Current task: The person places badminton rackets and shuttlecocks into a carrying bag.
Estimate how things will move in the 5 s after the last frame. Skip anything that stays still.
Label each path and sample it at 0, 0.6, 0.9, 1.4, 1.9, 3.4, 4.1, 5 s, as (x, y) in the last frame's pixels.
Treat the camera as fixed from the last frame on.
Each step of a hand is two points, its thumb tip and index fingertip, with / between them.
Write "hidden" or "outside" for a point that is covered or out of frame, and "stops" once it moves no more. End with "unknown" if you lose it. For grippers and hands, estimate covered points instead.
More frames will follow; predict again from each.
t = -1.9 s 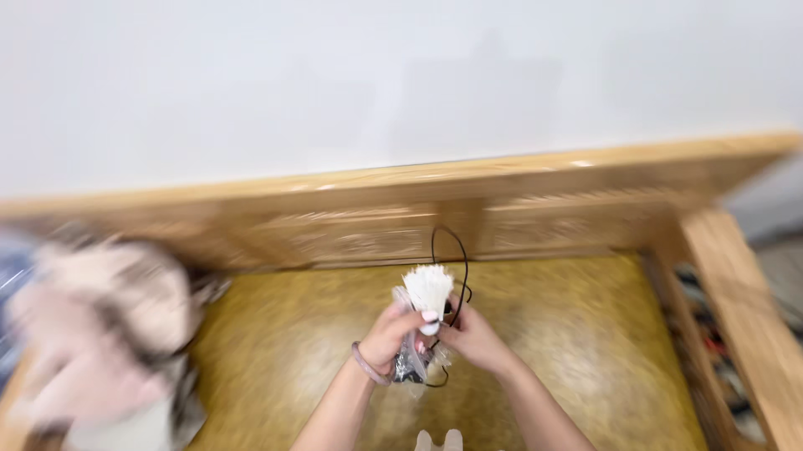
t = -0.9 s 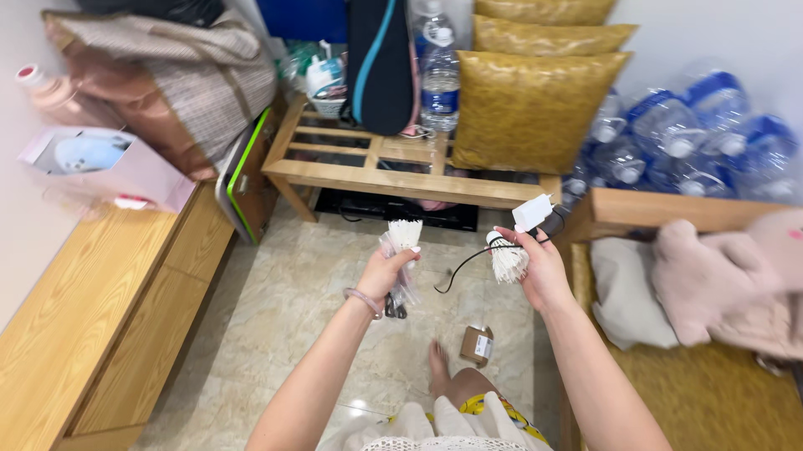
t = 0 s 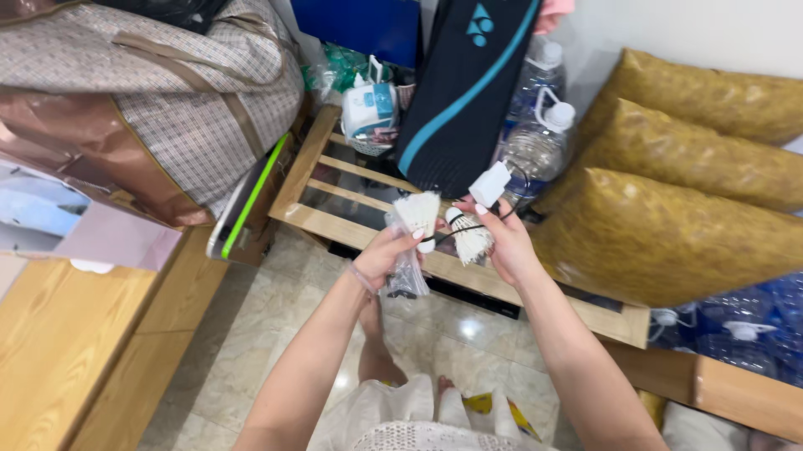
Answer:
white feather shuttlecock: (420, 217) (307, 93) (309, 69) (393, 48) (493, 40) outside outside outside
white feather shuttlecock: (469, 237) (332, 110) (333, 85) (457, 69) (517, 34) outside outside outside
white charger with black cable: (491, 184) (395, 198) (394, 183) hidden hidden (377, 136) stops
small clear zip bag with dark items: (405, 272) (316, 148) (307, 127) (365, 114) (453, 74) (440, 89) (385, 177) hidden
black and teal Yonex racket bag: (470, 81) (470, 81) (470, 81) (470, 81) (470, 81) (502, 68) (609, 64) (598, 22)
left hand: (422, 234)/(434, 226) (319, 110)/(327, 104) (318, 90)/(330, 82) (396, 75)/(411, 59) (491, 61)/(493, 23) (472, 47)/(472, 55) (394, 150)/(399, 147) (378, 114)/(382, 108)
right hand: (483, 210)/(473, 197) (398, 207)/(398, 214) (387, 192)/(414, 184) (467, 62)/(474, 50) (525, 28)/(519, 15) outside outside outside

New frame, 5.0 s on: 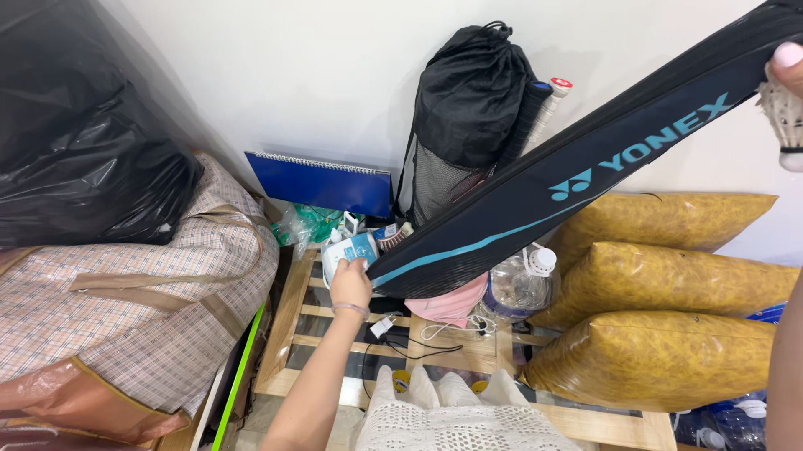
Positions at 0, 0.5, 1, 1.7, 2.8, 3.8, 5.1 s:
white feather shuttlecock: (785, 123) (748, 206) (592, 280) (591, 270) (462, 196) (474, 165) (443, 187)
white feather shuttlecock: (780, 94) (752, 152) (613, 259) (607, 250) (463, 149) (483, 145) (452, 178)
small clear zip bag with dark items: hidden hidden hidden (383, 224) (431, 282) (427, 279) (397, 297)
black and teal Yonex racket bag: (571, 188) (512, 213) (381, 176) (445, 196) (420, 193) (434, 201) (432, 208)
left hand: (362, 270)/(366, 262) (431, 204)/(436, 188) (463, 195)/(469, 184) (360, 176)/(370, 190) (440, 225)/(445, 210) (449, 216)/(436, 221) (426, 249)/(430, 243)
right hand: (708, 76)/(738, 48) (685, 153)/(708, 127) (605, 243)/(619, 230) (595, 237)/(622, 218) (483, 130)/(479, 106) (450, 189)/(483, 176) (442, 205)/(460, 176)

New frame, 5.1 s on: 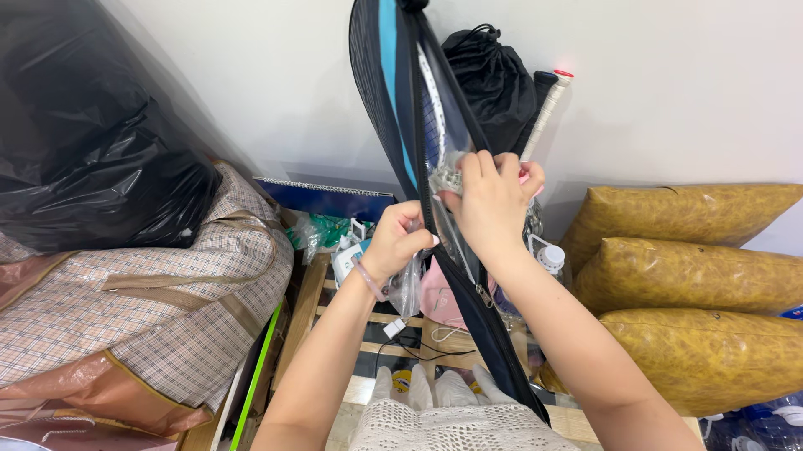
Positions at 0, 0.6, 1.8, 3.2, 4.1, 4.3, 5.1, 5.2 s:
white feather shuttlecock: (445, 179) hidden (428, 155) hidden hidden hidden hidden hidden
white feather shuttlecock: (453, 170) hidden (428, 140) hidden hidden hidden hidden hidden
small clear zip bag with dark items: (405, 286) (407, 294) (410, 262) (359, 269) (299, 211) (267, 199) (382, 250) (394, 263)
black and teal Yonex racket bag: (437, 200) (444, 197) (431, 190) (397, 123) (500, 89) (392, 163) (465, 188) (464, 213)
left hand: (432, 239)/(435, 233) (446, 253)/(444, 249) (421, 202)/(417, 201) (382, 217)/(382, 206) (321, 148)/(308, 132) (298, 140)/(294, 116) (432, 205)/(415, 160) (443, 221)/(439, 196)
right hand: (445, 197)/(460, 167) (471, 188)/(465, 177) (449, 224)/(459, 169) (497, 172)/(499, 191) (692, 74)/(683, 83) (645, 102)/(633, 117) (491, 222)/(489, 211) (493, 223)/(491, 213)

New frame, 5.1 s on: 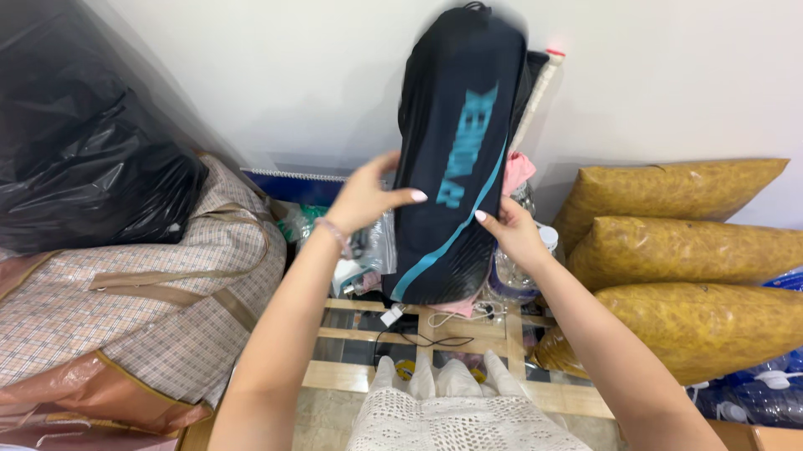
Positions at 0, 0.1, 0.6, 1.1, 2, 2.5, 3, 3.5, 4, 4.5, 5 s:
small clear zip bag with dark items: (373, 244) (385, 256) (407, 247) (399, 247) (389, 243) (375, 256) (381, 269) (401, 327) (399, 349) (407, 266) (409, 255)
black and teal Yonex racket bag: (454, 182) (454, 207) (479, 202) (495, 217) stops
left hand: (422, 199)/(404, 154) (433, 214)/(429, 189) (434, 195)/(423, 171) (377, 192)/(379, 193) (372, 208)/(376, 207) (360, 217)/(364, 216) (362, 249)/(361, 243) (375, 312)/(376, 308) (364, 346)/(363, 345) (341, 307)/(341, 296) (334, 332)/(338, 324)
right hand: (480, 215)/(479, 204) (482, 216)/(480, 207) (506, 211)/(511, 199) (424, 247)/(426, 221) (383, 218)/(382, 210) (377, 233)/(380, 228) (383, 261)/(392, 258) (420, 325)/(421, 320) (422, 342)/(425, 339) (409, 284)/(407, 272) (393, 267)/(406, 250)

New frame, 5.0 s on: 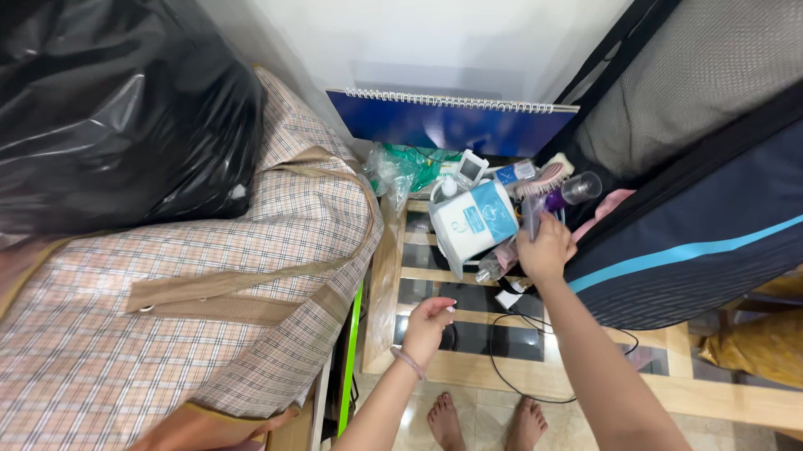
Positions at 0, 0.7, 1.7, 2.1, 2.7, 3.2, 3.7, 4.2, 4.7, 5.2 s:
white charger with black cable: (508, 298) (508, 298) (655, 266) (650, 255) (595, 315) (672, 374) (729, 359) outside (690, 357) (605, 308)
small clear zip bag with dark items: (532, 215) (519, 231) stops
left hand: (450, 312)/(452, 302) (470, 330)/(471, 325) (460, 347)/(471, 355) (453, 305)/(455, 305) (620, 379)/(611, 358) (269, 287)/(304, 280) (597, 370)/(501, 277) outside outside (748, 405)/(673, 390)
right hand: (522, 232)/(542, 212) (506, 330)/(513, 313) (651, 294)/(640, 309) (644, 286)/(621, 296) (571, 366)/(578, 365) (688, 362)/(682, 389) outside/(781, 410) outside outside/(767, 424) outside

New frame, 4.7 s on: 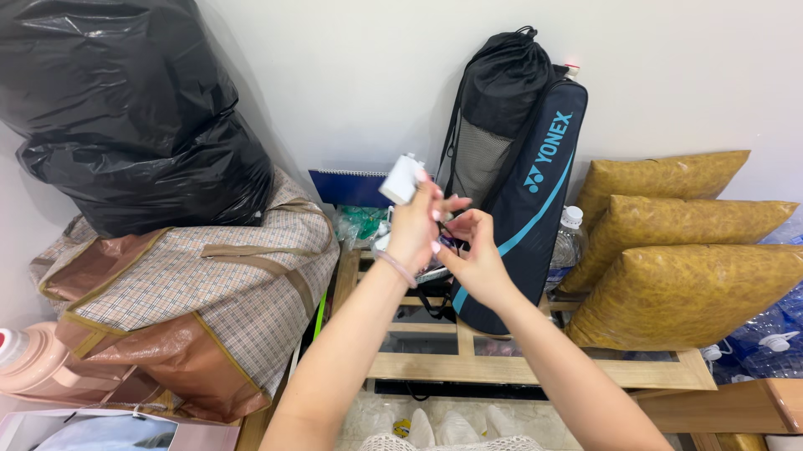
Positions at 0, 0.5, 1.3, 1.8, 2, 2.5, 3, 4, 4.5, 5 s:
white charger with black cable: (403, 179) (370, 164) (414, 227) (411, 243) (452, 262) (490, 255) (428, 239) hidden hidden hidden
left hand: (425, 175)/(436, 195) (407, 178)/(396, 190) (434, 236)/(443, 252) (443, 265)/(442, 264) (456, 289)/(457, 285) (437, 291)/(441, 294) (406, 250)/(401, 243) (456, 233)/(463, 223) (587, 437)/(602, 432) outside
right hand: (435, 248)/(454, 217) (443, 251)/(445, 263) (456, 207)/(463, 203) (434, 226)/(451, 207) (434, 267)/(435, 269) (475, 258)/(473, 261) (427, 249)/(439, 245) (511, 263)/(530, 254) outside outside

